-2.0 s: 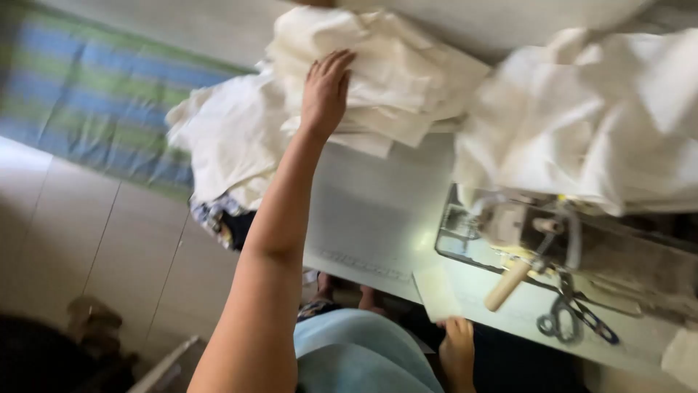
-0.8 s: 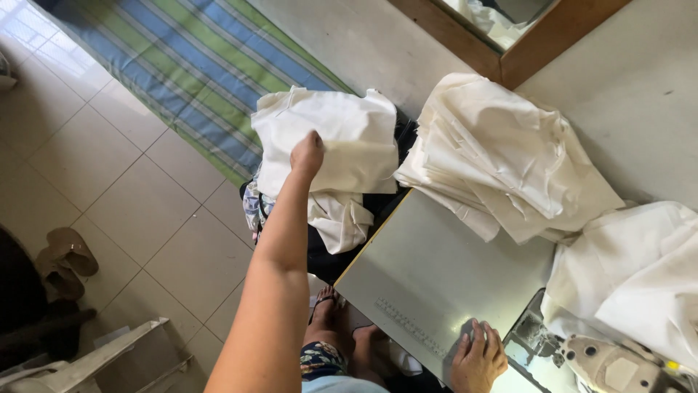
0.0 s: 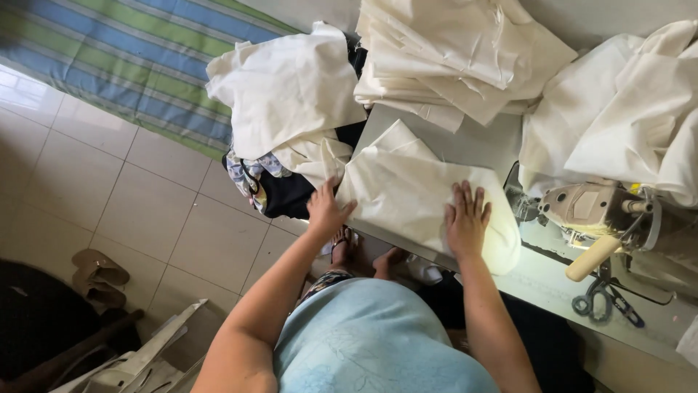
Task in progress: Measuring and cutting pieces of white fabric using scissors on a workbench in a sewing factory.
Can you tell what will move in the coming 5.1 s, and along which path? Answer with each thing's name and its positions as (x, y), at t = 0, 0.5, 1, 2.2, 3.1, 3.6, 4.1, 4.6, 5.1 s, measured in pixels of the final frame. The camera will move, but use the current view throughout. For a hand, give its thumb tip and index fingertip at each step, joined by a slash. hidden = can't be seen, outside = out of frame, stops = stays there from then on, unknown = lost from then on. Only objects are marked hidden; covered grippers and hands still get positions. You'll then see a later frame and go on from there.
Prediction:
white fabric piece: (420, 202) (437, 203) (443, 212) (520, 131) (407, 204) (437, 219) (450, 224) stops
left hand: (356, 204)/(334, 178) (354, 198)/(349, 198) (354, 203)/(346, 192) outside (293, 184)/(297, 186) (320, 158)/(324, 158) (372, 180)/(363, 165) (358, 176)/(352, 168) (349, 176)/(347, 167)
right hand: (447, 204)/(456, 183) (356, 213)/(363, 207) (352, 214)/(358, 221) outside (485, 247)/(480, 255) (530, 255)/(518, 245) (551, 236)/(549, 236) (558, 244)/(559, 245) (544, 246)/(549, 246)

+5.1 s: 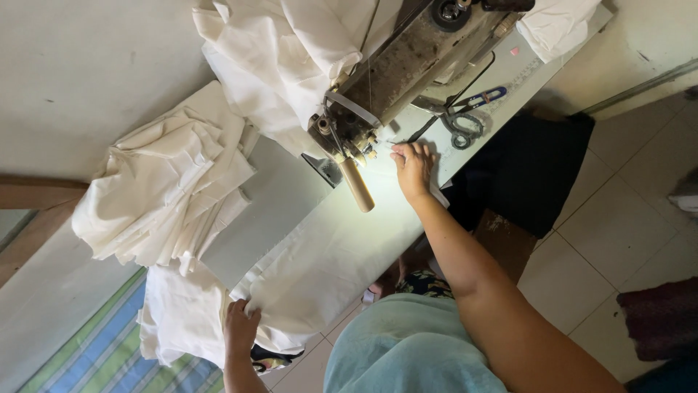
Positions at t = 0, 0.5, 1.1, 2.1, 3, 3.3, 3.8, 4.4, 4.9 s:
white fabric piece: (327, 249) (326, 246) (327, 249) (323, 238) (359, 213) (348, 226) (345, 230) (346, 226) (342, 218)
left hand: (256, 308)/(251, 304) (254, 294)/(237, 297) (256, 290)/(240, 294) (332, 248)/(328, 226) (251, 334)/(227, 329) (286, 347)/(291, 344) (270, 323)/(272, 334) (265, 293)/(249, 283) (260, 258)/(252, 255)
right hand: (393, 155)/(394, 152) (394, 147)/(401, 150) (376, 201)/(373, 172) (392, 204)/(385, 186) (419, 163)/(409, 146) (359, 221)/(356, 198) (352, 218)/(342, 201) (360, 214)/(352, 192) (359, 214)/(350, 192)

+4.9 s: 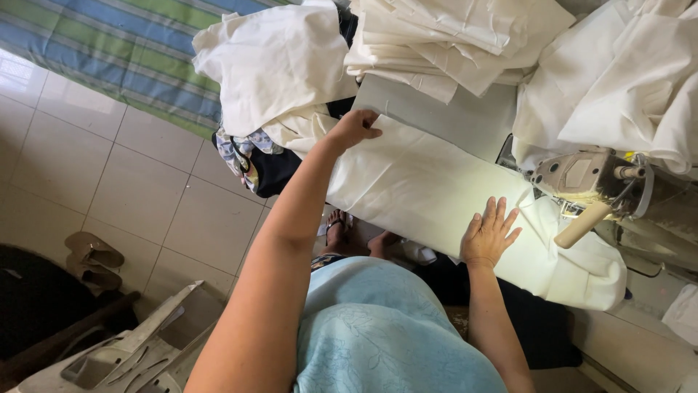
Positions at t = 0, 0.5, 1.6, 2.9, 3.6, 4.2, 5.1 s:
white fabric piece: (464, 200) (463, 197) (458, 200) (450, 178) (460, 188) (404, 152) (437, 169)
left hand: (381, 132)/(378, 121) (382, 131)/(380, 121) (341, 135)/(335, 121) (421, 175)/(437, 155) (301, 141)/(311, 136) (276, 87)/(257, 75) (397, 213)/(406, 205)
right hand: (478, 215)/(493, 198) (477, 214)/(492, 197) (478, 213)/(493, 196) (475, 206)/(489, 190) (465, 202)/(479, 183) (437, 183)/(450, 163) (451, 193)/(471, 181)

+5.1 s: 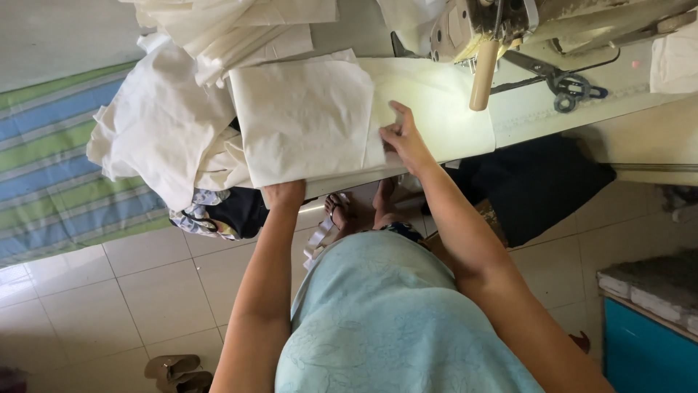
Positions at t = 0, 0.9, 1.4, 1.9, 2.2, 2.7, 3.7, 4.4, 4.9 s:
white fabric piece: (354, 118) (349, 117) (355, 118) (349, 112) (344, 113) (350, 111) (351, 110) (358, 137) (353, 140)
left hand: (351, 181)/(354, 168) (375, 204)/(379, 187) (283, 183)/(284, 160) (268, 179)/(270, 156) (269, 178)/(271, 155) (262, 176)/(261, 159) (266, 193)/(270, 165) (309, 155)/(298, 128) (308, 153)/(300, 128)
right hand: (381, 131)/(391, 106) (389, 146)/(390, 140) (394, 149)/(396, 144) (390, 144)/(389, 136) (389, 144)/(386, 137) (391, 147)/(390, 138) (396, 144)/(391, 133) (312, 147)/(303, 124) (383, 144)/(377, 122)

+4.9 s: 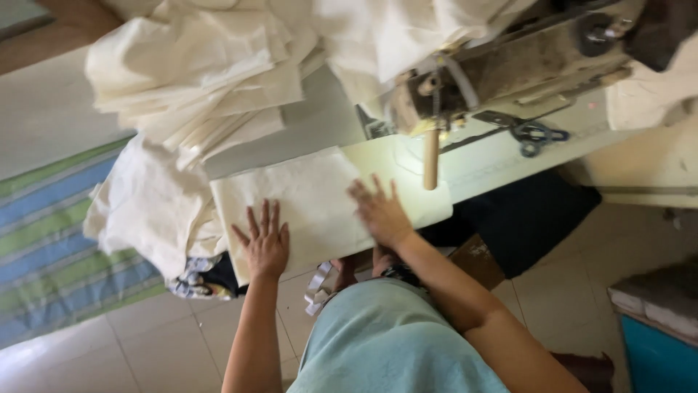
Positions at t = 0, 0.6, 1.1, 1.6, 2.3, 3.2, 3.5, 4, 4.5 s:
white fabric piece: (327, 207) (313, 204) (309, 186) (296, 194) (285, 204) (280, 213) (278, 212) (269, 218) (267, 219)
large dark-handled scissors: (521, 129) (519, 124) (488, 190) (389, 262) (366, 256) (342, 215) (337, 212) (333, 194) (435, 233)
small white fabric offcut: hidden hidden hidden hidden hidden hidden hidden (362, 180) (362, 147)
left hand: (286, 224)/(276, 201) (332, 199)/(327, 174) (321, 180)/(316, 157) (319, 206)/(314, 183) (318, 213)/(312, 189) (319, 222)/(311, 197) (319, 221)/(311, 196) (320, 222)/(311, 197) (335, 160)/(317, 134)
right hand: (356, 210)/(348, 190) (535, 146)/(525, 133) (483, 221)/(491, 219) (396, 294)/(403, 290) (366, 274)/(376, 286) (342, 239)/(355, 249) (334, 231)/(349, 242) (327, 215)/(344, 222) (431, 274)/(441, 279)

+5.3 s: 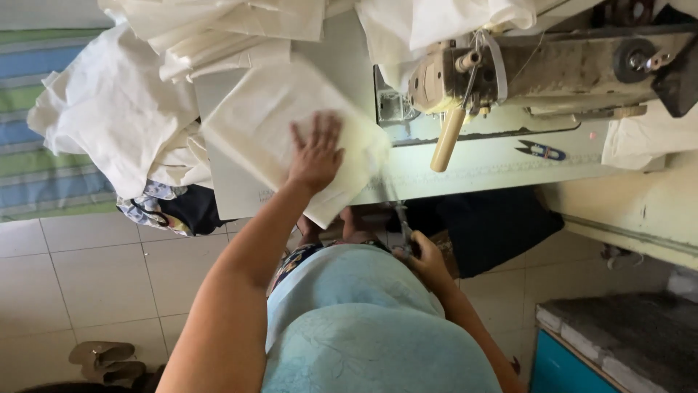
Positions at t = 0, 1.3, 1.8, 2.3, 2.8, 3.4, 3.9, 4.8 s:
white fabric piece: (294, 136) (321, 133) (323, 134) (322, 137) (321, 138) (319, 136) (318, 150) (315, 148)
large dark-handled scissors: (400, 213) (369, 240) (372, 238) (370, 242) (370, 236) (368, 223) (369, 228) (360, 202)
left hand: (344, 151)/(341, 120) (329, 171)/(326, 144) (331, 171)/(327, 143) (356, 194)/(349, 156) (358, 204)/(347, 161) (357, 207)/(346, 162) (344, 200)/(342, 181) (344, 191)/(332, 155)
right hand: (396, 251)/(405, 240) (361, 274)/(369, 280) (364, 271)/(372, 275) (357, 276)/(370, 283) (357, 272)/(367, 276) (357, 254)/(366, 263) (363, 259)/(371, 267) (350, 233)/(361, 241)

